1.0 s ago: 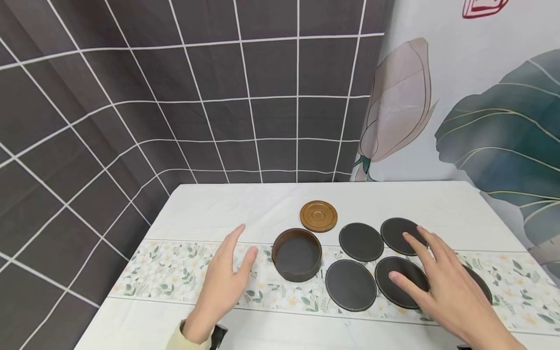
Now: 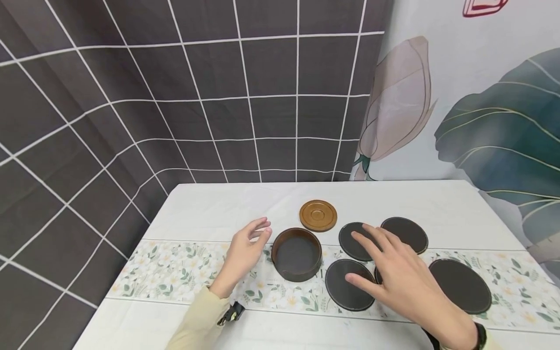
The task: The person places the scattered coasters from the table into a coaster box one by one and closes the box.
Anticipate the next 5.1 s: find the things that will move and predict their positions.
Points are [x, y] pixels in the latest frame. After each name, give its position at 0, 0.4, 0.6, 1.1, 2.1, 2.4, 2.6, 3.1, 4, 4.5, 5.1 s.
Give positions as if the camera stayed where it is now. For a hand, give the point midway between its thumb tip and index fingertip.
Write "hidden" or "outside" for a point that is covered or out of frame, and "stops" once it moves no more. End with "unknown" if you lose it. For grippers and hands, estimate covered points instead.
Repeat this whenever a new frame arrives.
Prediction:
black round coaster: [350, 285] [350, 285] [350, 285] [350, 285] [350, 285] [350, 285] [350, 285] [349, 285] [346, 275] [342, 263] [333, 251]
left hand: [272, 224] [281, 233] [284, 236] [281, 238] [280, 243] stops
right hand: [353, 255] [348, 265] [348, 268] [348, 271] [345, 282] [344, 284] [343, 288] [344, 289] [343, 277] [340, 267] [331, 255]

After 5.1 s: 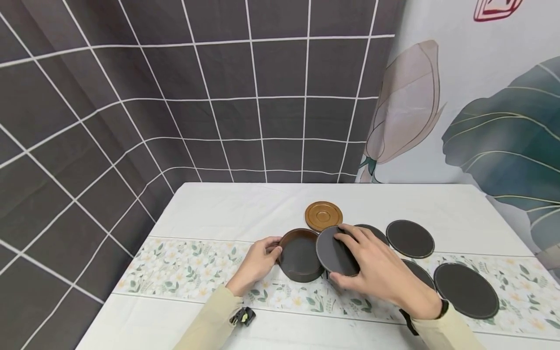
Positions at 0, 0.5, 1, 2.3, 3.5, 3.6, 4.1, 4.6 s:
black round coaster: [339, 252] [328, 244] [314, 239] [306, 243] [303, 248] stops
right hand: [338, 255] [326, 247] [312, 242] [303, 246] [300, 253] stops

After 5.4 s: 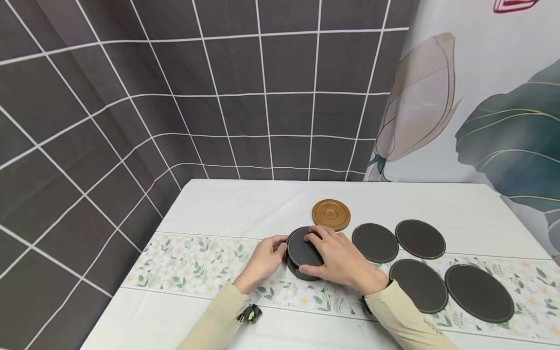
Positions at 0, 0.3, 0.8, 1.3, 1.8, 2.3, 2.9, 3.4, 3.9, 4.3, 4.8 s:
right hand: [306, 254] [306, 254] [306, 254] [307, 254] [317, 243] [331, 228] [345, 221] [352, 219] [355, 223] [356, 228] [358, 237]

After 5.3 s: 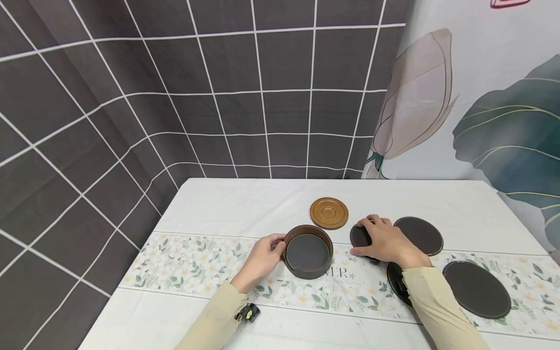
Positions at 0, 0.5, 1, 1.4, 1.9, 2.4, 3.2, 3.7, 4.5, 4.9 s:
black round coaster: [371, 241] [372, 241] [372, 240] [370, 237] [367, 232] [363, 227] [351, 224] [345, 224] [331, 227] [324, 232]
right hand: [358, 240] [360, 241] [361, 239] [360, 236] [359, 229] [356, 225] [346, 224] [339, 225] [326, 231] [319, 238]

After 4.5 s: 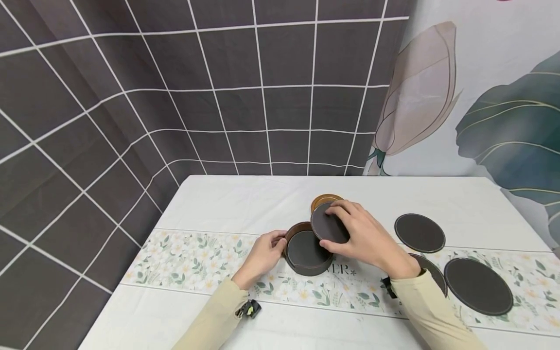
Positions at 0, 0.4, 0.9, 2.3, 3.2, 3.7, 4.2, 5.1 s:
black round coaster: [333, 225] [325, 229] [318, 235] [309, 246] stops
right hand: [327, 228] [320, 235] [314, 243] [306, 255] [313, 253] [315, 252] [315, 251] [351, 218]

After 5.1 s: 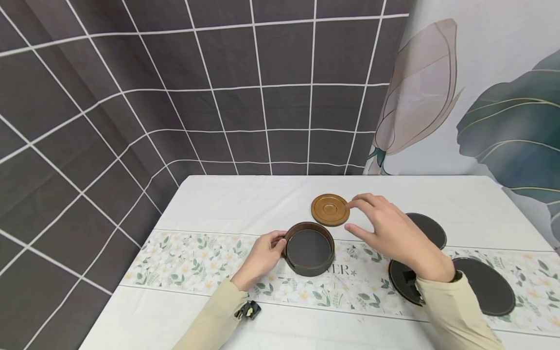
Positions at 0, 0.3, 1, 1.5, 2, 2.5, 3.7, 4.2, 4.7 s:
black round coaster: [426, 230] [426, 230] [426, 230] [426, 230] [426, 230] [426, 230] [415, 224] [408, 214] [397, 216]
right hand: [351, 218] [373, 207] [418, 192] [431, 198] [426, 208] [417, 222] [412, 222] [404, 214] [392, 217]

